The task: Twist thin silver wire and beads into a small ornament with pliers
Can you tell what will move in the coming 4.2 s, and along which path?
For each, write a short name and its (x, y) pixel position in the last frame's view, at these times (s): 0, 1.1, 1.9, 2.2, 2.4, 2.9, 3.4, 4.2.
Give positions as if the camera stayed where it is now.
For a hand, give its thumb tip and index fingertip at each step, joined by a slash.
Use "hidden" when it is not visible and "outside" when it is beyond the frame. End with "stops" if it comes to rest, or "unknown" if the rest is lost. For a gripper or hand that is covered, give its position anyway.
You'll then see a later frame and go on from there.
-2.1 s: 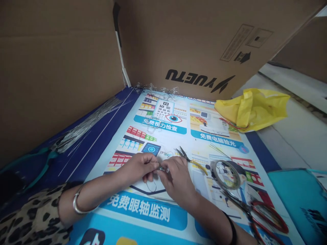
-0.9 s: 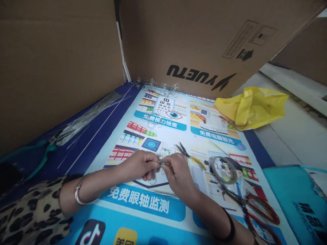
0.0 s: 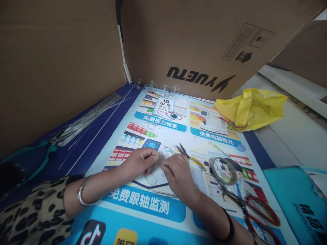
left hand: (159, 157)/(157, 163) (159, 155)/(157, 158) (158, 160)/(157, 165) (156, 150)/(153, 155) (156, 148)/(153, 155) (157, 151)/(155, 157) (161, 150)/(157, 157) (166, 142)/(163, 151)
right hand: (164, 165)/(162, 167) (168, 167)/(159, 164) (165, 164)/(162, 157) (167, 163)/(164, 160) (168, 161)/(165, 161) (172, 156)/(170, 160) (173, 155)/(171, 159) (177, 152)/(173, 157)

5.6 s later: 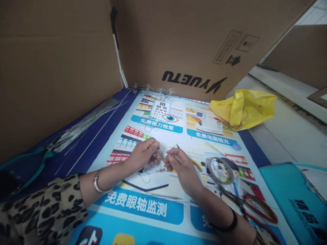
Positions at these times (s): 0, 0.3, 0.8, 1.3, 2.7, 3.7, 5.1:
right hand: (170, 156)/(168, 154) (169, 156)/(168, 154) (169, 157)/(168, 154) (171, 156)/(171, 153) (173, 154)/(171, 152) (174, 152)/(170, 161) (177, 152)/(173, 152)

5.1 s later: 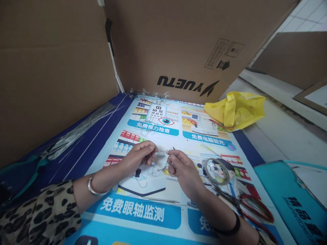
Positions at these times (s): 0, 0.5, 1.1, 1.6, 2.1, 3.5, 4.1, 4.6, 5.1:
left hand: (155, 145)/(157, 152) (155, 145)/(156, 152) (157, 148)/(157, 153) (158, 149)/(157, 155) (157, 148)/(156, 155) (155, 146)/(155, 152) (156, 150)/(155, 157) stops
right hand: (172, 155)/(169, 154) (176, 152)/(169, 154) (173, 155)/(169, 156) (172, 155)/(167, 156) (174, 154)/(168, 157) (171, 160)/(171, 152) (158, 186)/(158, 189) (151, 194)/(154, 193) (143, 193)/(151, 188)

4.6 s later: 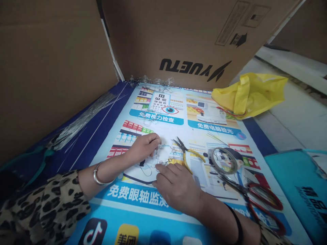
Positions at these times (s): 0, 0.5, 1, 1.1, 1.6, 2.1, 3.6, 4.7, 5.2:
silver wire ornament with beads: (158, 158) (158, 154) (162, 160) (163, 159) (163, 160) (163, 159) (162, 162) (164, 163) (164, 164)
left hand: (160, 140)/(158, 148) (161, 141)/(159, 148) (160, 140)/(158, 148) (160, 140)/(159, 147) (160, 140)/(159, 148) (161, 140)/(159, 149) (162, 144)/(160, 151) (164, 147)/(163, 153) (164, 148)/(161, 156)
right hand: (155, 183)/(159, 182) (148, 181)/(156, 177) (190, 159)/(187, 166) (190, 163)/(188, 170) (175, 181)/(181, 182) (171, 182)/(179, 183) (178, 161)/(170, 151) (177, 157)/(171, 155) (177, 156)/(169, 155)

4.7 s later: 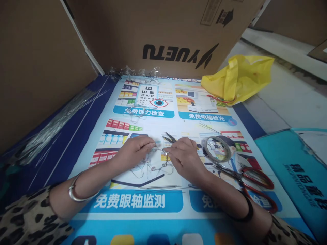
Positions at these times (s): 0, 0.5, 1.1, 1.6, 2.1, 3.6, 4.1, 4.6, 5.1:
left hand: (154, 144)/(154, 151) (153, 146)/(151, 155) (156, 150)/(151, 160) (156, 148)/(152, 157) (156, 147)/(152, 155) (155, 146)/(151, 154) (155, 145)/(152, 154) (155, 146)/(154, 152) (155, 145)/(153, 150)
right hand: (169, 153)/(163, 151) (170, 152)/(161, 151) (170, 154)/(158, 151) (170, 155)/(156, 150) (171, 155)/(156, 150) (171, 153)/(166, 154) (173, 152)/(169, 154) (175, 152)/(170, 154) (173, 154)/(169, 157)

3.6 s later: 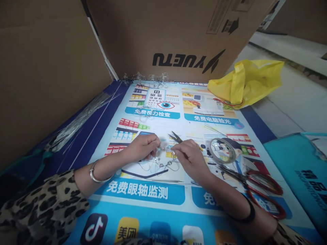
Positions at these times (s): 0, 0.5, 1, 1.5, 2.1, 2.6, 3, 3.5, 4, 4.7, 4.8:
silver wire ornament with beads: (161, 157) (162, 157) (163, 156) (162, 157) (158, 161) (159, 160) (162, 159) (161, 159) (161, 154) (170, 155) (169, 156)
left hand: (161, 142)/(157, 150) (161, 142)/(158, 150) (161, 143)/(160, 148) (161, 142)/(159, 147) (160, 142)/(158, 148) (160, 142)/(157, 147) (159, 144)/(160, 147) (161, 147)/(162, 153) (159, 139)/(158, 144) (165, 148)/(166, 144) (166, 149)/(166, 148)
right hand: (176, 150)/(171, 151) (178, 150)/(174, 151) (179, 150)/(175, 152) (178, 152)/(173, 155) (174, 159)/(173, 164) (173, 154)/(171, 158) (170, 148)/(168, 153) (167, 142)/(164, 140) (174, 151)/(171, 147) (177, 144)/(173, 144) (177, 143)/(173, 144)

